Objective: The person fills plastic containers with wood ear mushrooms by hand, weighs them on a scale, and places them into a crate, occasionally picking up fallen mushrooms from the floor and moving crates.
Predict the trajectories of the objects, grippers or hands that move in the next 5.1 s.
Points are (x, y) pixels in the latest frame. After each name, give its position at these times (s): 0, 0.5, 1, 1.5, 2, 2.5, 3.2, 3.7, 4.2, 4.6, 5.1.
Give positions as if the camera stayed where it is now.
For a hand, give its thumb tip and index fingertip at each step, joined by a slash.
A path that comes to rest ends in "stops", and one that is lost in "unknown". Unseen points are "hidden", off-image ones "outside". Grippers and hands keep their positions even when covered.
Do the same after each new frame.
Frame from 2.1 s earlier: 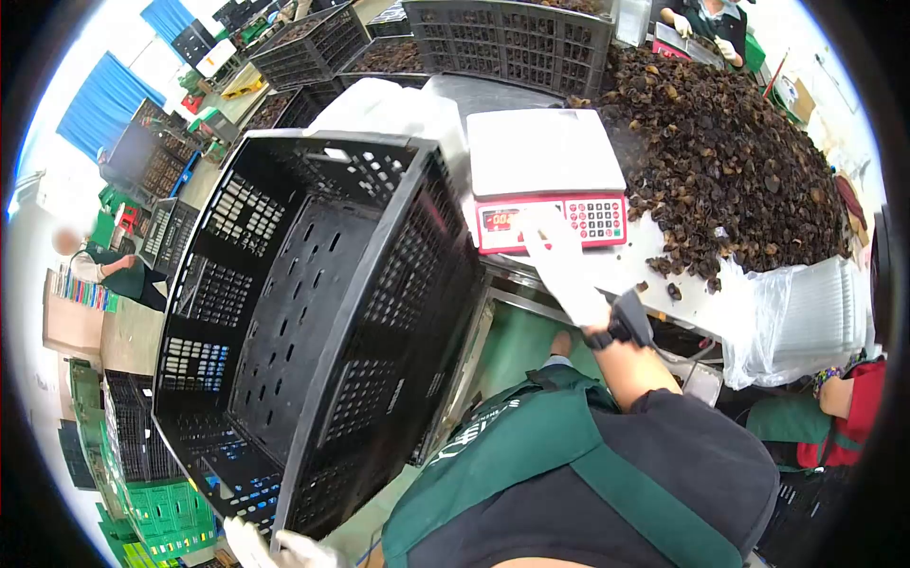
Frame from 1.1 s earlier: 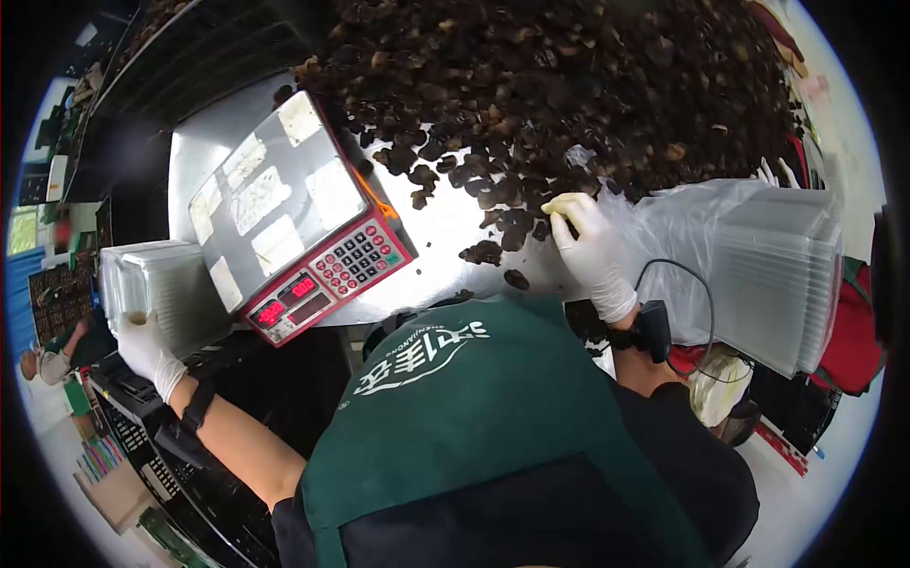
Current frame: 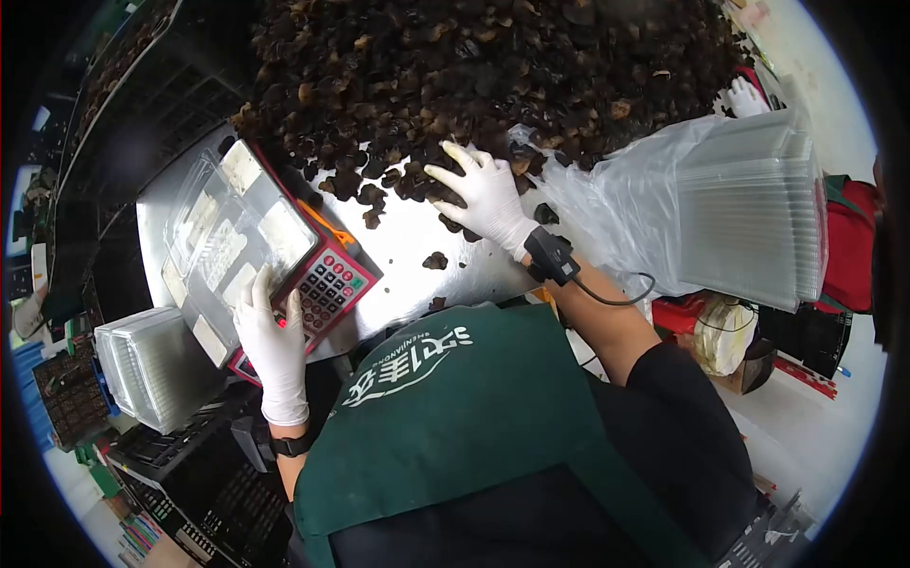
clear plastic clamshell container: (227, 239) (217, 243) (217, 236) (222, 245) (230, 232) (246, 214) (251, 219) (253, 222) (247, 239) stops
tall stack of clear plastic containers: (746, 210) (746, 210) (746, 210) (746, 210) (746, 210) (746, 210) (746, 210) (746, 210) (746, 210) (749, 200) (710, 155)
translucent plastic bag: (619, 206) (619, 206) (619, 206) (619, 206) (619, 206) (619, 206) (619, 206) (619, 206) (619, 206) (625, 265) (570, 261)
handful of dark wood ear mushrooms: hidden (441, 147) (293, 150) (253, 247) stops
left hand: (290, 294)/(266, 266) (239, 294)/(224, 278) (256, 284)/(242, 265) (227, 305)/(193, 284) (246, 282)/(230, 251) (250, 274)/(241, 247) (249, 273)/(242, 246) (249, 273)/(240, 248) (374, 234)/(385, 165) (763, 245)/(822, 223) (757, 236)/(794, 211)
right hand: (440, 201)/(434, 169) (420, 127)/(416, 133) (242, 99)/(228, 136) (193, 224)/(192, 227) (413, 232)/(395, 216) (553, 162)/(559, 139) (553, 196)/(557, 188) (574, 266)/(578, 257) (817, 324)/(828, 316) (745, 248)/(734, 220) (688, 237)/(676, 227)

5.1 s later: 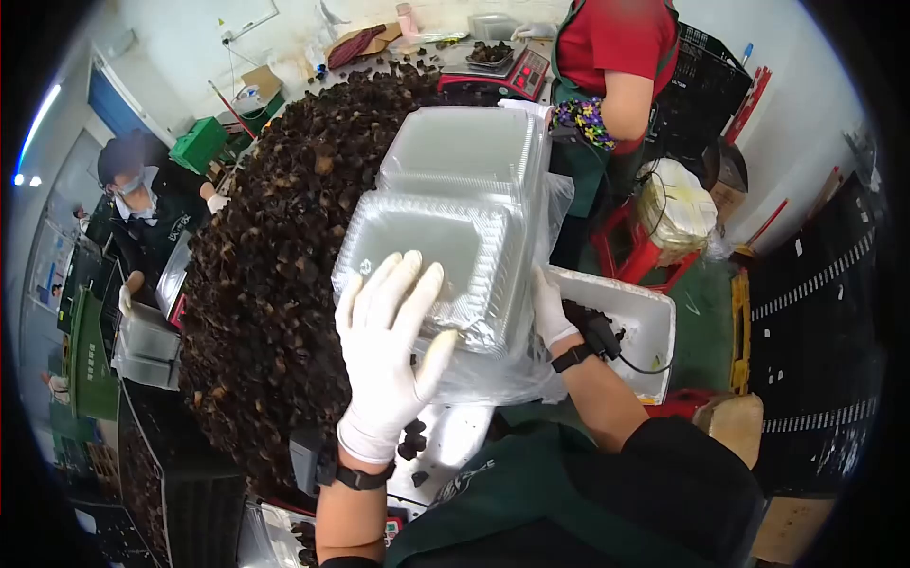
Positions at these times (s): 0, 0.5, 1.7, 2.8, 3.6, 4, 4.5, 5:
tall stack of clear plastic containers: (448, 234) (397, 321) (217, 484) (466, 285) (462, 251) (460, 266) stops
translucent plastic bag: (505, 372) (532, 334) (92, 435) (434, 257) (458, 207) hidden hidden hidden
left hand: (442, 330)/(435, 272) (371, 458)/(289, 386) (278, 516)/(262, 470) (563, 295)/(567, 288) (519, 337)/(523, 329) unknown
right hand: (533, 264)/(526, 264) (531, 256)/(511, 252) (119, 392)/(116, 367) (454, 296)/(478, 283) outside/(461, 15) unknown

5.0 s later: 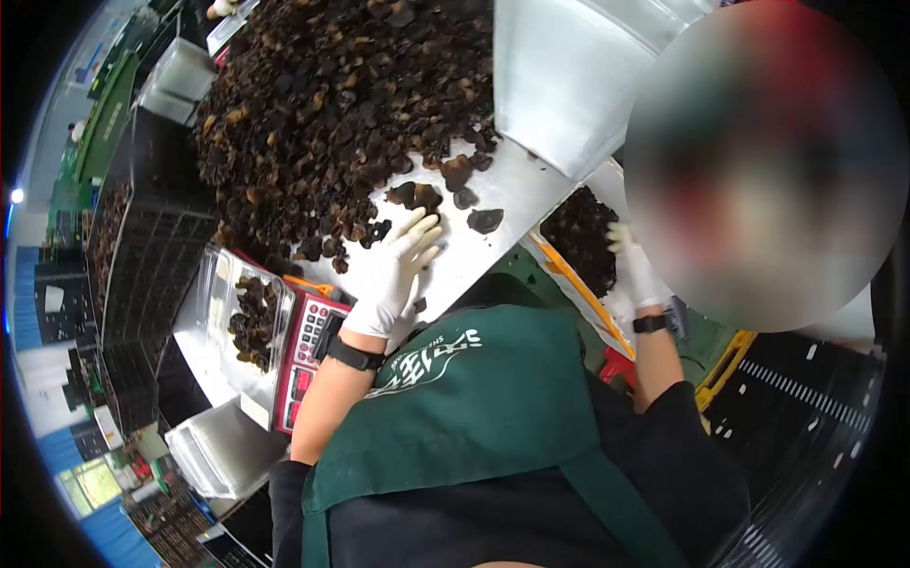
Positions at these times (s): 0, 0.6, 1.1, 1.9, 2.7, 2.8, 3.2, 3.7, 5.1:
clear plastic clamshell container: (245, 319) (245, 319) (245, 319) (232, 305) (240, 313) stops
left hand: (417, 231)/(424, 212) (417, 309)/(416, 298) (400, 275)/(398, 266) (240, 344)/(217, 337) (215, 379)/(200, 370) (216, 389)/(201, 379) (219, 422)/(201, 415) (219, 378)/(202, 369) (191, 350)/(178, 353)
right hand: (620, 231)/(613, 227) (432, 187)/(426, 174) (395, 199)/(376, 194) (241, 347)/(222, 331) (324, 168)/(322, 173) (325, 168)/(317, 175) (305, 166)/(293, 182) (229, 314)/(211, 312) (265, 214)/(266, 236)

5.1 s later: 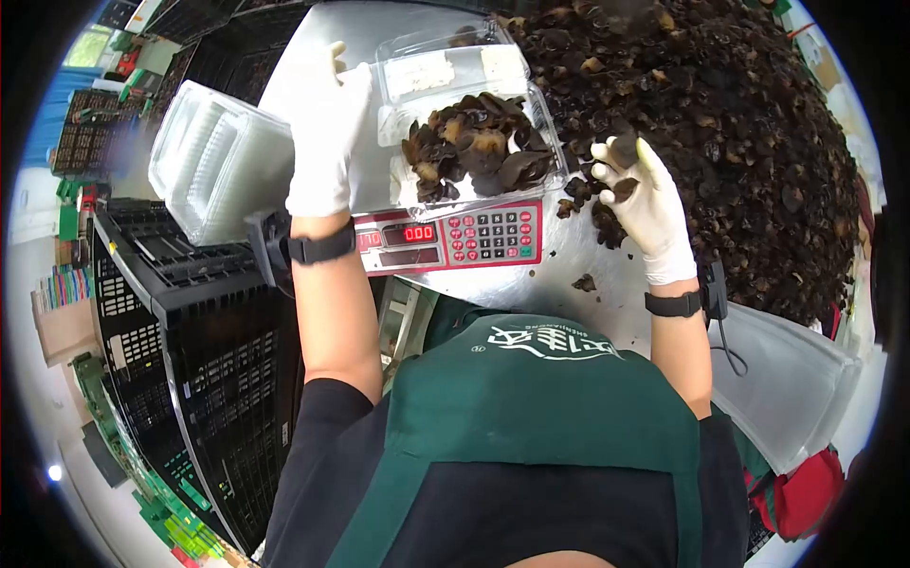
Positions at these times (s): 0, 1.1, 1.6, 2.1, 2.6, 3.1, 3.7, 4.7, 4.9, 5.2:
clear plastic clamshell container: (466, 121) (466, 121) (466, 121) (466, 121) (466, 121) (466, 121) (466, 121) (466, 121) (468, 144) (470, 138)
left hand: (367, 61)/(341, 40) (362, 142)/(341, 99) (488, 172)/(504, 157) (487, 199)/(502, 188) (479, 194)/(483, 177) (441, 171)/(438, 163) (417, 140)/(406, 113) (360, 98)/(362, 53) (394, 205)/(396, 165) (400, 185)/(387, 145)
right hand: (642, 143)/(611, 146) (531, 177)/(526, 138) (565, 160)/(558, 131) (542, 161)/(536, 163) (539, 184)/(513, 162) (511, 189)/(499, 180) (596, 212)/(576, 204) (572, 200)/(551, 209) (565, 172)/(558, 199) (545, 176)/(533, 209)

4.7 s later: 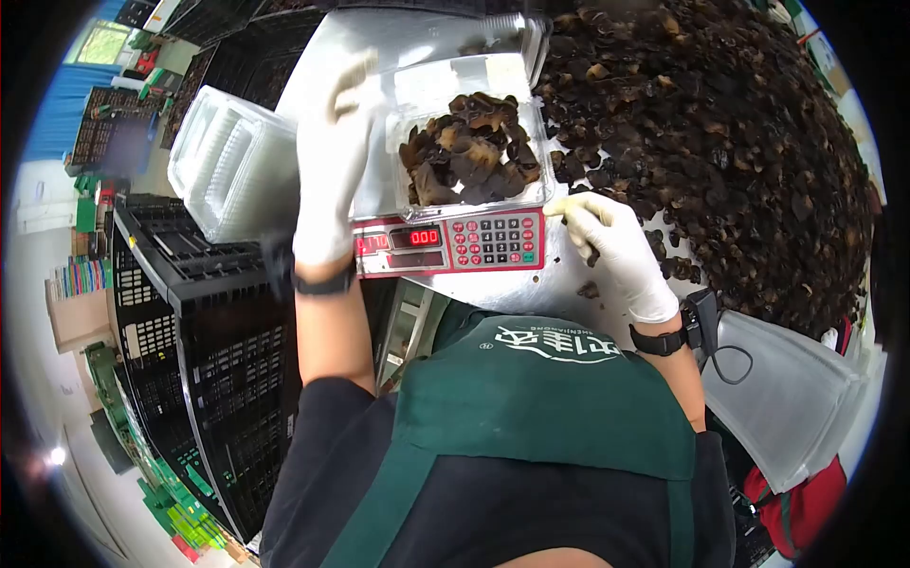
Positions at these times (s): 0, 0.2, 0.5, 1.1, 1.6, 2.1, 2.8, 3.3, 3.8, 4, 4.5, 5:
black perforated plastic crate: (220, 352) (220, 352) (220, 352) (220, 352) (220, 352) (220, 352) (224, 386) (191, 290) stops
clear plastic clamshell container: (466, 125) (473, 151) (472, 148) (368, 201) (119, 317) (194, 262) hidden hidden hidden hidden hidden hidden
clear plastic clamshell container: hidden hidden hidden hidden hidden hidden hidden hidden (219, 144) (204, 137) (354, 91) (436, 123)
left hand: (365, 108)/(366, 66) (397, 210)/(399, 172) (402, 191)/(392, 152) (159, 555)/(76, 376) (105, 352)/(115, 325) (179, 285)/(189, 283) (190, 347)/(176, 359) (238, 266)/(208, 235) (240, 175)/(232, 175) (235, 174)/(220, 179) (392, 183)/(390, 158) (436, 205)/(440, 168)
right hand: (569, 207)/(549, 216) (562, 179)/(556, 205) (541, 184)/(531, 215) (517, 338)/(528, 338) (144, 265)/(170, 276) (191, 331)/(158, 320) (415, 204)/(389, 185) (578, 217)/(560, 213) (629, 298)/(617, 289) (650, 296)/(642, 286) (712, 279)/(716, 263) (681, 201)/(709, 175)

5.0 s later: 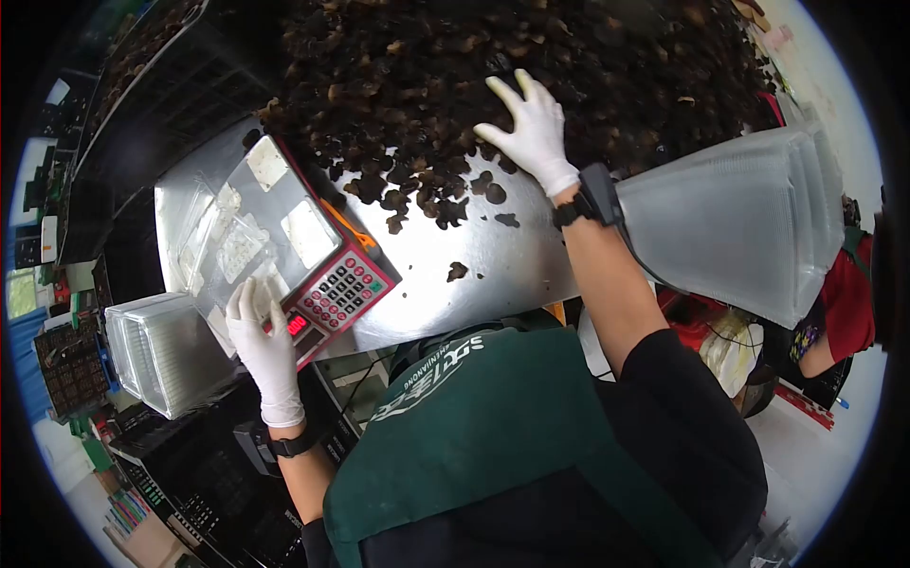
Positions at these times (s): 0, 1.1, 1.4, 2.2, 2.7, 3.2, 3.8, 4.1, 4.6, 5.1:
clear plastic clamshell container: (227, 248) (213, 250) (202, 257) (227, 232) (225, 230) (214, 243) (209, 258) (202, 261) (246, 233) (226, 264)
handful of dark wood ear mushrooms: hidden (348, 123) (221, 271) (248, 259) (248, 259) (248, 259) hidden hidden hidden hidden
handful of dark wood ear mushrooms: hidden hidden hidden hidden (410, 120) (324, 133) (245, 247) (245, 247) (245, 247) (219, 256)
left hand: (270, 303)/(250, 277) (227, 303)/(199, 283) (212, 304)/(184, 280) (234, 294)/(217, 267) (235, 297)/(217, 269) (233, 299)/(201, 272) (238, 302)/(191, 276) (199, 308)/(163, 288) (181, 238)/(167, 234) (209, 337)/(195, 307)
right hand: (479, 133)/(487, 89) (314, 99)/(301, 111) (211, 266)/(209, 252) (413, 163)/(407, 106) (398, 115)/(398, 103) (287, 114)/(273, 131) (223, 252)/(189, 222) (385, 141)/(375, 116) (348, 200)/(331, 184) (273, 227)/(266, 203)

